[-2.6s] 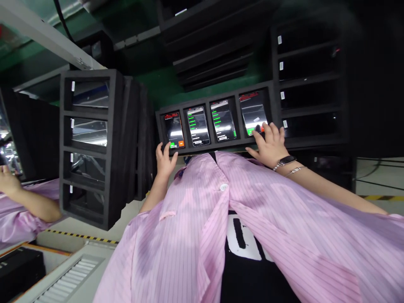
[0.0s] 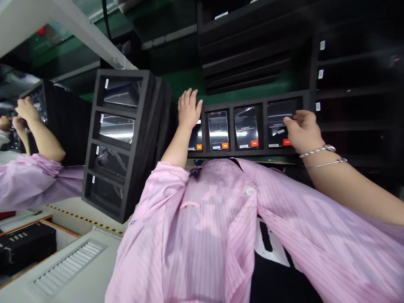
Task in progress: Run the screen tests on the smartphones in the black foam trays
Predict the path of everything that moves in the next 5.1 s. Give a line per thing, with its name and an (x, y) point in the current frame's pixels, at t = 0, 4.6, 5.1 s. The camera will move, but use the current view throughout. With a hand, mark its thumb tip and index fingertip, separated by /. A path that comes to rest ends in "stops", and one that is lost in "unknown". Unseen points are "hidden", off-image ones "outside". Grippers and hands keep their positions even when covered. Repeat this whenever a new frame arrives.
left hand: (202, 104)/(199, 97) (218, 126)/(211, 113) unknown

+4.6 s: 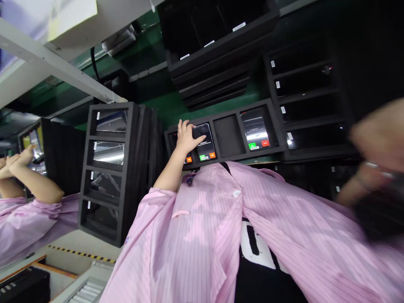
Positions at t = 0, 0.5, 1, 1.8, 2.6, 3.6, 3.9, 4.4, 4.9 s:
smartphone with blue edge: (204, 142) (198, 140) (186, 137) (204, 139) stops

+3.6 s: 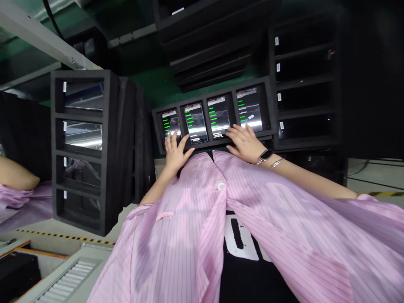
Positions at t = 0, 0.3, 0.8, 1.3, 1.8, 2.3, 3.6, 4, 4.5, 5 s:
left hand: (193, 149)/(187, 136) (177, 152)/(167, 142) (178, 152)/(168, 142) (206, 89)/(202, 87) (201, 91)/(202, 91) (191, 148)/(188, 139) (196, 133)/(188, 123) (175, 141)/(165, 133) (172, 135)/(164, 128) (162, 143)/(153, 139)
right hand: (228, 145)/(225, 135) (246, 144)/(247, 131) (243, 139)/(244, 128) (235, 76)/(240, 79) (206, 86)/(203, 87) (230, 141)/(229, 131) (216, 136)/(218, 121) (217, 135)/(221, 121) (245, 128)/(254, 112) (254, 131)/(269, 114)

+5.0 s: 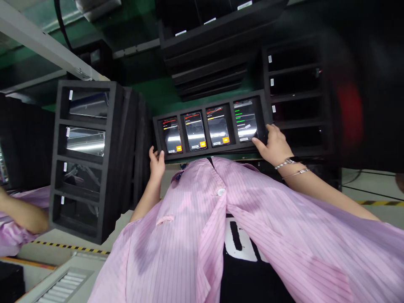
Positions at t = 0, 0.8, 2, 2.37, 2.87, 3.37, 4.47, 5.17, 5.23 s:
black foam tray with four slots: (205, 128) (205, 128) (205, 128) (205, 128) (205, 128) (205, 128) (211, 126) (221, 126) (222, 126)
smartphone with blue edge: (195, 130) (195, 130) (195, 130) (195, 130) (195, 130) (195, 130) (199, 129) (205, 126) (205, 127)
black smartphone: (218, 125) (218, 125) (218, 125) (218, 125) (218, 125) (218, 125) (227, 121) (238, 125) (239, 126)
left hand: (163, 150)/(154, 145) (178, 165)/(167, 153) (196, 157)/(190, 144) (197, 147)/(190, 136) (179, 147)/(167, 137) (174, 147)/(167, 139) (157, 148)/(162, 155) (152, 164)/(152, 154) (146, 165)/(146, 154)
right hand: (251, 139)/(266, 124) (246, 149)/(256, 133) (220, 151)/(217, 138) (217, 151)/(215, 139) (238, 153)/(240, 139) (242, 144)/(247, 129) (304, 109)/(301, 104) (298, 138)/(298, 127) (294, 138)/(294, 130)

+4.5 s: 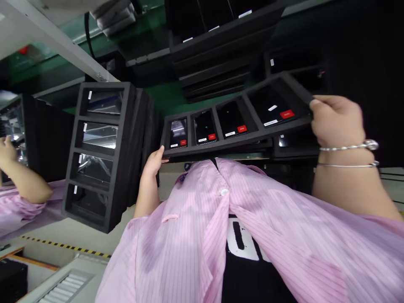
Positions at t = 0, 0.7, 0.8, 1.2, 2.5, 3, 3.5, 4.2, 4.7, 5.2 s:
black foam tray with four slots: (216, 123) (227, 121) (229, 121) (293, 120) (323, 79) (307, 84) stops
smartphone with blue edge: (204, 126) (211, 122) (211, 121) (269, 111) (311, 63) (302, 72) (305, 73) stops
black smartphone: (231, 118) (242, 120) (243, 121) (290, 132) (317, 92) (306, 99) (311, 99) stops
left hand: (164, 145)/(168, 152) (159, 158)/(159, 150) (153, 157)/(153, 148) (181, 82)/(191, 88) (178, 136)/(172, 128) (182, 133)/(176, 122) (182, 129)/(179, 118) (211, 126)/(211, 116) (212, 138)/(212, 128) (211, 138)/(207, 127)
right hand: (309, 104)/(305, 100) (304, 135)/(303, 124) (300, 135)/(299, 127) (324, 150)/(301, 150) (362, 132)/(343, 132) (333, 143)/(331, 143) (242, 130)/(252, 118) (240, 104)/(246, 91) unknown

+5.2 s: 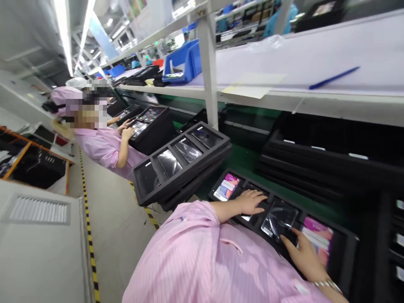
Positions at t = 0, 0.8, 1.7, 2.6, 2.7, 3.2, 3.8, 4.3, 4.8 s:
left hand: (264, 212)/(267, 199) (227, 196)/(223, 182) (245, 208)/(246, 200) (249, 191)/(250, 177) (246, 198)/(247, 184) (246, 204)/(249, 191) (242, 214)/(239, 213) (247, 207)/(249, 197) (243, 213)/(246, 200)

